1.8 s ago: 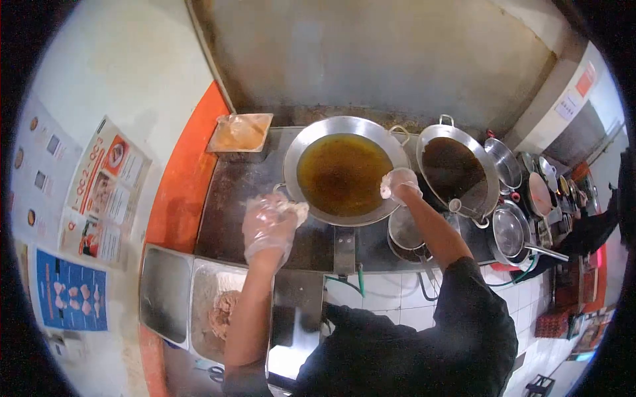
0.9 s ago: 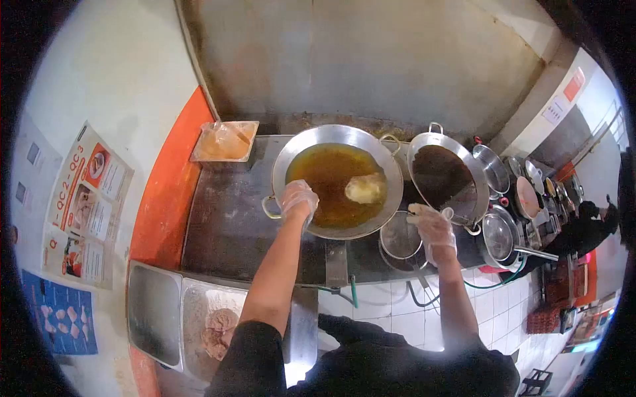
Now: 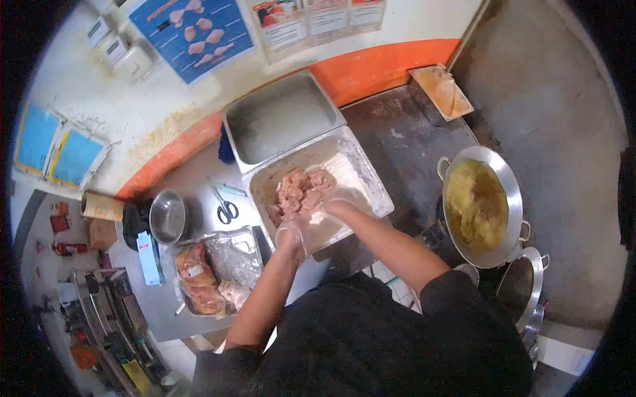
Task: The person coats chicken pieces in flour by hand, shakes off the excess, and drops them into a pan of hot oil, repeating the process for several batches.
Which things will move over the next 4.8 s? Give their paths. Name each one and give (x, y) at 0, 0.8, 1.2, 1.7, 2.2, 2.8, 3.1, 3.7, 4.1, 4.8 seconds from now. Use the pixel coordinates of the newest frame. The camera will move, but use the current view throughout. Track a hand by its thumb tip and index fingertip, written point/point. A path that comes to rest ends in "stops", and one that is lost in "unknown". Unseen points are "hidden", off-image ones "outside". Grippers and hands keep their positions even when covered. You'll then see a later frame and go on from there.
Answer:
left hand: (304, 217)/(311, 219) (298, 223)/(305, 224) (318, 204)/(324, 202) (284, 208)/(289, 205) (284, 184)/(290, 188) (297, 187)/(297, 193) (287, 186)/(292, 188) (299, 192)/(302, 193) (292, 196)/(293, 195) (290, 209)/(289, 211)
right hand: (325, 207)/(325, 203) (312, 169)/(317, 171) (298, 183)/(303, 186) (319, 168)/(321, 167) (296, 171)/(295, 179) (315, 192)/(312, 198) (316, 179)/(315, 179) (312, 190)/(313, 189) (323, 180)/(324, 178) (321, 189)/(327, 183)

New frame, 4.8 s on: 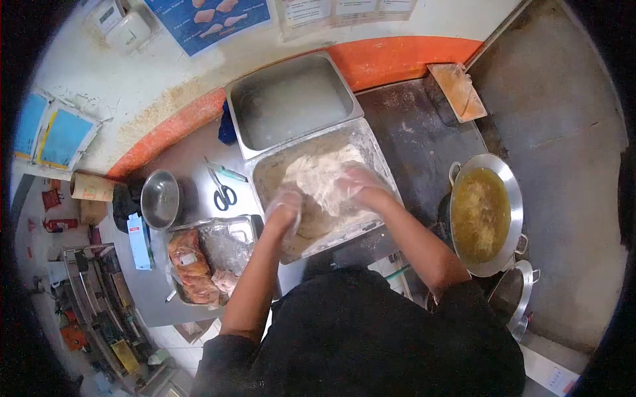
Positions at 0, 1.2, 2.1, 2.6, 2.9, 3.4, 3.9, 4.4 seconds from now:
left hand: (293, 200)/(292, 201) (303, 191)/(310, 193) (310, 180)/(308, 178) (305, 218)/(306, 209) (313, 207)/(315, 204) (303, 198)/(301, 191) (298, 203)/(297, 187) (320, 205)/(326, 207)
right hand: (333, 186)/(339, 179) (340, 180)/(342, 174) (306, 175)/(315, 169) (348, 198)/(352, 195) (324, 202)/(318, 203) (308, 184)/(308, 171) (335, 169)/(332, 154) (316, 192)/(317, 194)

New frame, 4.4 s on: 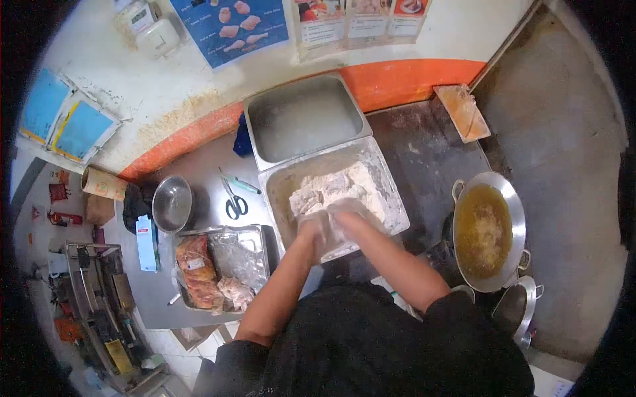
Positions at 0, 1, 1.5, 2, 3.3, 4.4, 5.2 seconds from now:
left hand: (329, 218)/(334, 220) (308, 189)/(305, 186) (315, 213)/(316, 215) (317, 200)/(308, 197) (318, 211)/(311, 192) (323, 230)/(310, 216) (315, 202)/(316, 202)
right hand: (325, 205)/(326, 207) (351, 193)/(359, 186) (332, 201)/(340, 194) (337, 179)/(345, 172) (348, 188)/(354, 182) (328, 196)/(323, 177) (326, 205)/(337, 184)

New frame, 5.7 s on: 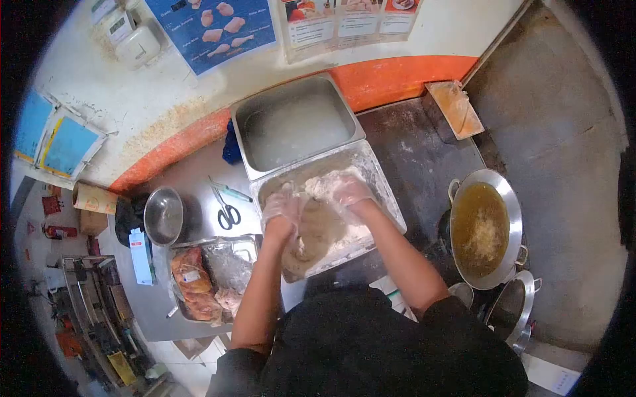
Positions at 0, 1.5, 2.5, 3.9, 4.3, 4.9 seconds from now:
left hand: (303, 206)/(299, 198) (324, 221)/(316, 209) (309, 231)/(304, 227) (327, 213)/(322, 204) (324, 216)/(318, 199) (316, 215)/(314, 203)
right hand: (334, 190)/(332, 182) (339, 216)/(337, 189) (345, 203)/(349, 190) (335, 198)/(335, 193) (323, 206)/(329, 197) (337, 204)/(341, 196)

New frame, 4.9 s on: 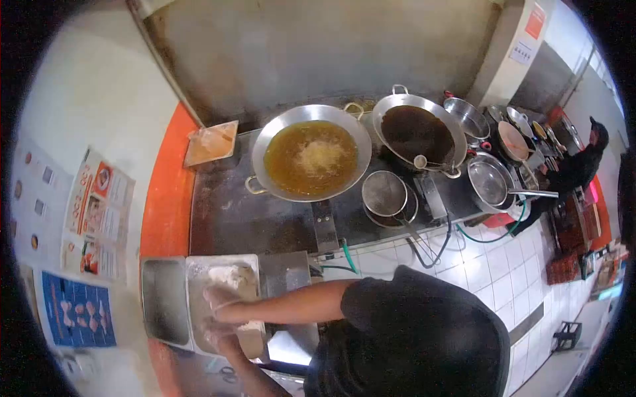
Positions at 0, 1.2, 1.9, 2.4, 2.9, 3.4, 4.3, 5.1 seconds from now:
flour-coated chicken piece: hidden (313, 171) (329, 178) (329, 178) hidden hidden hidden hidden
flour-coated chicken piece: hidden (193, 258) (287, 160) (280, 152) hidden hidden hidden hidden
left hand: (223, 320)/(215, 317) (211, 261)/(190, 250) (291, 165)/(283, 164) (236, 205)/(235, 196) (228, 322)/(226, 321) (230, 321)/(226, 321) (222, 319)/(214, 320) (215, 316)/(214, 316)
right hand: (212, 305)/(209, 299) (306, 164)/(300, 163) (384, 147)/(380, 137) (338, 199)/(326, 184) (222, 295)/(219, 289) (221, 305)/(210, 292) (219, 293)/(216, 286) (214, 299)/(215, 294)

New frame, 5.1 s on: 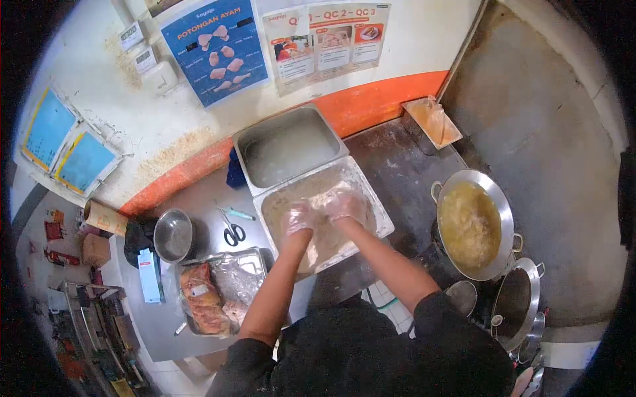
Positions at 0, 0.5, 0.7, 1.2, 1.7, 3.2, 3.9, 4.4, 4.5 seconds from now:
flour-coated chicken piece: (336, 203) (333, 207) (337, 208) (363, 201) (490, 217) hidden hidden hidden hidden
flour-coated chicken piece: (302, 209) (305, 214) (306, 216) (294, 224) (281, 238) (490, 199) (510, 217) hidden hidden
left hand: (314, 212)/(311, 211) (317, 218)/(313, 218) (324, 217)/(316, 218) (309, 229)/(305, 221) (290, 232)/(288, 228) (490, 193)/(490, 189) (479, 172)/(487, 168) (312, 230)/(311, 221) (319, 237)/(317, 228)
right hand: (329, 204)/(333, 203) (327, 204)/(326, 202) (328, 206)/(327, 206) (361, 204)/(360, 193) (499, 215)/(500, 203) (506, 351)/(509, 347) (500, 326)/(508, 314) (365, 232)/(363, 216) (350, 218)/(350, 210)

